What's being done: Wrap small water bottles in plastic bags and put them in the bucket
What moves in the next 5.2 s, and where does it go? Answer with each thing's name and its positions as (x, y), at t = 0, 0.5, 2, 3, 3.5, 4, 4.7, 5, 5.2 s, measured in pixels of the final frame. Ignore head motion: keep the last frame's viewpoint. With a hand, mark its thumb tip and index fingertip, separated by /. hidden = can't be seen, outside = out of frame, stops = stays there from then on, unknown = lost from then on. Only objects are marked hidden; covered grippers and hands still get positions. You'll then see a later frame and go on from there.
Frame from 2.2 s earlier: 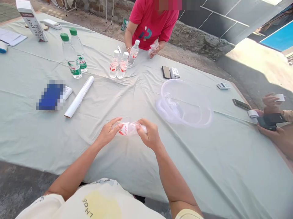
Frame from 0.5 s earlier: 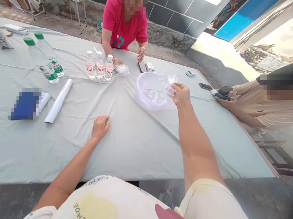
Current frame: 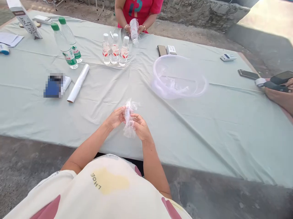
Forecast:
small red-label water bottle: (124, 51) (124, 51) (124, 51) (125, 53) (132, 68) (127, 125) (113, 119) (111, 119) (111, 118)
left hand: (127, 106)/(130, 111) (129, 116)/(126, 111) (112, 130)/(112, 109) (113, 134)/(113, 109) (112, 133)/(113, 108) (112, 134)/(113, 108) (108, 132)/(108, 111) (105, 127)/(103, 130) (106, 129)/(104, 133)
right hand: (131, 121)/(130, 117) (127, 118)/(127, 119) (157, 115)/(157, 111) (123, 58)/(127, 55) (126, 68)/(130, 65) (118, 114)/(120, 118) (110, 110)/(119, 110) (110, 106)/(119, 107) (113, 102)/(112, 97)

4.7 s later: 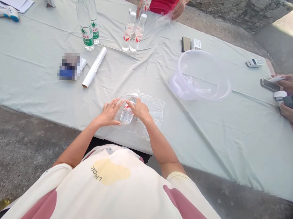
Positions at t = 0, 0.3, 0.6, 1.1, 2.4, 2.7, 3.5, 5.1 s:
small red-label water bottle: (129, 110) (127, 109) (127, 109) (127, 109) (167, 118) (169, 118) (158, 105) (180, 11)
clear plastic sheet: (144, 114) (141, 114) (142, 115) (141, 117) (164, 114) (166, 116) (160, 104) (179, 11)
left hand: (120, 122)/(123, 101) (118, 117)/(115, 119) (119, 119)/(116, 122) (119, 122)/(119, 124) (160, 158)/(162, 157) (158, 122)/(156, 121) (145, 103)/(140, 105) (135, 89)/(137, 89)
right hand: (126, 100)/(133, 102) (127, 97)/(133, 98) (129, 93)/(129, 87) (136, 95)/(132, 95) (157, 116)/(165, 108) (165, 118)/(172, 112) (178, 110)/(172, 109) (189, 50)/(190, 47)

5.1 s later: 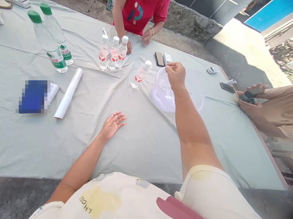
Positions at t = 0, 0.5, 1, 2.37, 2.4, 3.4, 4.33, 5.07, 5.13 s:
clear plastic sheet: hidden hidden hidden (127, 155) (126, 154) (128, 145) (131, 147) (130, 142) (128, 141)
left hand: (117, 116)/(120, 113) (118, 117)/(120, 114) (118, 120)/(119, 116) (124, 141)/(120, 143) (122, 141)/(119, 142) (99, 118)/(99, 118) (116, 153)/(119, 130) (119, 156)/(117, 127) (119, 155)/(118, 127)
right hand: (162, 71)/(163, 67) (178, 99)/(176, 98) unknown

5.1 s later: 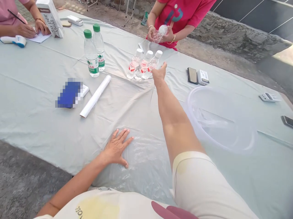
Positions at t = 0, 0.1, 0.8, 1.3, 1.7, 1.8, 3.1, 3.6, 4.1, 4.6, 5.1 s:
small red-label water bottle: (152, 65) (152, 65) (170, 112) (131, 160) (130, 161) (130, 161) (128, 165) (143, 166) (155, 168) (166, 175) (165, 172)
clear plastic sheet: (144, 158) (143, 157) (145, 155) (145, 162) (143, 163) (143, 163) (147, 161) (154, 161) (160, 161) (168, 171) (168, 171)
left hand: (128, 169)/(133, 138) (129, 169)/(133, 138) (127, 165)/(133, 135) (126, 159)/(134, 135) (123, 148)/(130, 131) (121, 143)/(125, 129) (124, 185)/(120, 184) (149, 208)/(145, 203) outside/(164, 216) outside outside
right hand: (151, 71)/(161, 62) (151, 66)/(156, 57) (191, 93)/(178, 93) (136, 144)/(135, 148) (134, 145)/(132, 148) (134, 145)/(133, 149) (114, 160)/(119, 158) (149, 166)/(146, 159) (166, 173)/(165, 161) (163, 168)/(168, 157) (171, 157)/(174, 162)

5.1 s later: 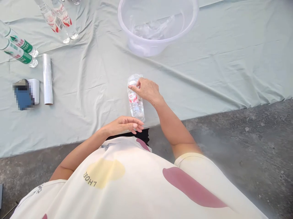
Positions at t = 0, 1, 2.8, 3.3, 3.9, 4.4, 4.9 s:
small red-label water bottle: (135, 100) (130, 105) outside stops
clear plastic sheet: (135, 97) (131, 105) outside stops
clear plastic sheet: hidden hidden hidden (147, 27) (113, 75) (113, 98) (115, 95)
left hand: (139, 126)/(143, 127) (123, 110)/(139, 117) (95, 86)/(101, 85) (96, 87)/(100, 85) (100, 82)/(115, 86) (96, 100)/(94, 100) (106, 112)/(106, 97)
right hand: (129, 85)/(136, 88) (130, 91)/(131, 89) outside outside/(154, 2) (118, 89)/(121, 86) (134, 102)/(134, 101) (116, 111)/(108, 99)

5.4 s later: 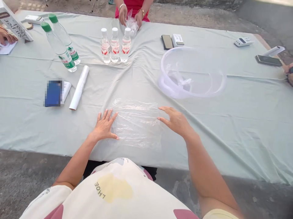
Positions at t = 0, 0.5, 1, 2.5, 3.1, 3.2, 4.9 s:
small red-label water bottle: (126, 45) hidden hidden (120, 123) (128, 119) (130, 119) (157, 122)
clear plastic sheet: (137, 123) (133, 122) (134, 124) (136, 125) (140, 122) (141, 123) (158, 122)
left hand: (119, 138)/(117, 113) (121, 129)/(116, 112) (121, 127)/(115, 111) (113, 139)/(115, 141) (140, 145)/(136, 140) (143, 146)/(139, 140) (177, 149)/(177, 148)

